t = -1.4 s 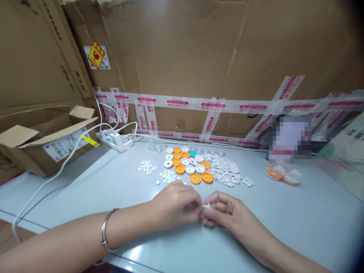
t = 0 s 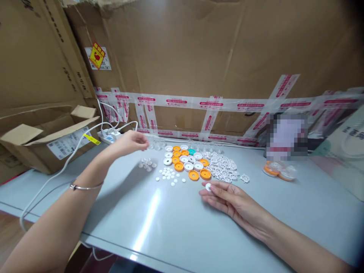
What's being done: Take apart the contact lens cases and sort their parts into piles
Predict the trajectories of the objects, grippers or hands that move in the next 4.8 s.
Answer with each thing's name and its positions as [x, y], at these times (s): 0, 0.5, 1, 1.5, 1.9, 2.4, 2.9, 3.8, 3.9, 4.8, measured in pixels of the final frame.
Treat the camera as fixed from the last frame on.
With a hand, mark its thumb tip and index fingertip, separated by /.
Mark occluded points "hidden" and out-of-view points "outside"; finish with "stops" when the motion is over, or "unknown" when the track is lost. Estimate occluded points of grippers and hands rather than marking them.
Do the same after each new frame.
orange lens case ring: [271, 171] [271, 171] [271, 171] [271, 171] [271, 171] [274, 171] [228, 186] [203, 206] [200, 207] [203, 216]
clear lens case cup: [274, 166] [274, 166] [274, 166] [274, 166] [274, 166] [279, 166] [234, 180] [208, 207] [206, 208] [208, 211]
small white ring disc: [208, 187] [208, 189] [202, 197] [178, 181] [163, 171] [149, 161] hidden hidden hidden hidden
left hand: [149, 149]/[149, 150] [139, 150]/[135, 154] [202, 201]/[208, 202] [140, 164]/[141, 167] [141, 168]/[144, 169] [148, 164]/[147, 162] [187, 185]/[188, 179] [211, 231]/[198, 211] [210, 235]/[196, 213] [208, 230]/[199, 213]
right hand: [210, 187]/[206, 185] [209, 188]/[204, 187] [202, 197]/[195, 199] [230, 171]/[220, 171] [285, 160]/[294, 162] [271, 166]/[280, 163] [236, 181]/[232, 173] [191, 205]/[201, 199] [191, 210]/[202, 201] [195, 211]/[207, 205]

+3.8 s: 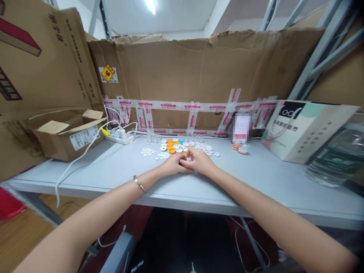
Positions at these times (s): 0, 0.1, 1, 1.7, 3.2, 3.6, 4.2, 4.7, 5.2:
orange lens case ring: [187, 159] [186, 158] [187, 164] [188, 168] [188, 167] [187, 164] [189, 164] stops
clear lens case cup: [189, 156] [189, 156] [190, 158] [202, 154] hidden hidden hidden hidden hidden
white lens basket holder: hidden hidden hidden [188, 163] [189, 162] [189, 160] [189, 155] [192, 153] [193, 151]
left hand: [192, 171]/[185, 165] [192, 173]/[184, 166] [191, 172]/[186, 167] [191, 174]/[188, 170] [192, 175]/[186, 167] [195, 172]/[185, 165] [194, 170]/[189, 163] [192, 161]/[188, 151] [192, 154]/[193, 154]
right hand: [181, 161]/[187, 158] [181, 163]/[187, 159] [183, 163]/[190, 160] [197, 158]/[200, 154] [198, 141]/[200, 139] [187, 164]/[189, 163] [188, 157]/[186, 156] [190, 157]/[193, 152] [195, 154]/[196, 152]

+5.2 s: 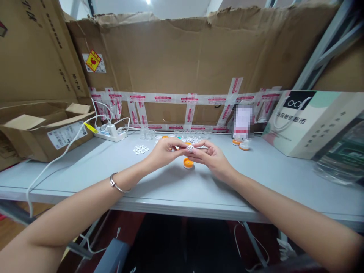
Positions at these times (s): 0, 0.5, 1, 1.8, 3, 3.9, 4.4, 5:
white lens basket holder: [191, 148] [189, 140] [190, 148] [191, 155] [190, 152] [187, 150] [188, 152] [208, 145]
left hand: [190, 151]/[191, 151] [188, 144]/[190, 140] [186, 152]/[192, 146] [189, 157]/[191, 154] [185, 155]/[187, 154] [188, 155]/[186, 151] [185, 153]/[186, 151] [182, 144]/[182, 145]
right hand: [193, 151]/[195, 149] [192, 137]/[194, 139] [192, 143]/[197, 149] [190, 149]/[193, 148] [189, 157]/[185, 152] [190, 148]/[188, 150] [190, 150]/[190, 151] [204, 142]/[206, 142]

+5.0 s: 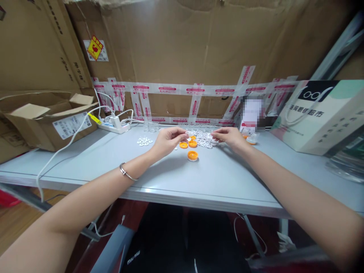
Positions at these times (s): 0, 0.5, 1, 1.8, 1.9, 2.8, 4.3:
orange lens case ring: [193, 155] [193, 155] [193, 155] [194, 149] [198, 144] hidden hidden
left hand: [188, 135]/[188, 136] [194, 143]/[193, 144] [196, 163]/[192, 153] [194, 161]/[190, 159] [192, 162]/[191, 158] [191, 164]/[194, 160] [181, 148]/[181, 150]
right hand: [210, 134]/[212, 135] [197, 138]/[194, 137] [211, 137]/[215, 137] [195, 154]/[194, 149] [196, 150]/[196, 144] [196, 153]/[195, 151] [190, 163]/[194, 161]

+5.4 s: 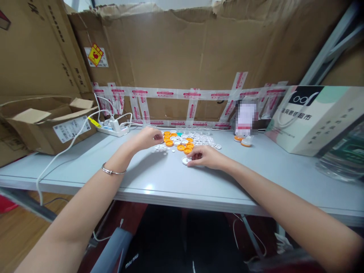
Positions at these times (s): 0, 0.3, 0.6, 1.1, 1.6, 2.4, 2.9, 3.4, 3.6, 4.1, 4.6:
left hand: [163, 142]/[163, 144] [188, 166]/[187, 159] [189, 165]/[186, 159] [188, 166]/[187, 161] [188, 167]/[187, 161] [165, 149]/[164, 150] [169, 145]/[168, 147] [190, 163]/[188, 162] [190, 163]/[187, 162] [189, 161]/[184, 162] [187, 160]/[186, 161]
right hand: [188, 165]/[188, 160] [188, 165]/[187, 161] [188, 165]/[187, 159] [190, 164]/[191, 163] [191, 162]/[193, 161] [188, 148]/[189, 149] [192, 168]/[188, 159] [190, 168]/[189, 164] stops

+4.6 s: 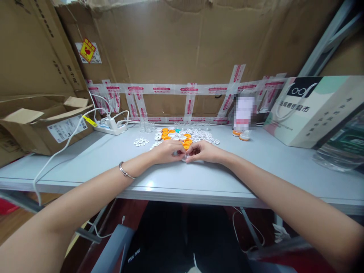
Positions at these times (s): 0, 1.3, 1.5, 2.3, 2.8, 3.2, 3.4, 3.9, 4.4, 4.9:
white lens case lid: [186, 159] [184, 157] [184, 157] [192, 153] [188, 153] [184, 153] [184, 154] [191, 135] [173, 132] hidden
left hand: [185, 155]/[184, 157] [130, 137]/[131, 137] [129, 136]/[131, 137] [186, 160]/[189, 159] [121, 137]/[124, 138] [127, 142]/[130, 143] [129, 142]/[132, 142] [134, 133]/[133, 133] [136, 131]/[134, 131] [151, 139]/[156, 141]
right hand: [186, 162]/[186, 158] [186, 163]/[182, 155] [186, 163]/[182, 156] [193, 157]/[191, 152] [188, 158]/[188, 152] [186, 158]/[186, 152] [185, 158]/[184, 152] [187, 138]/[190, 134] [169, 133]/[173, 130] [178, 145]/[175, 143]

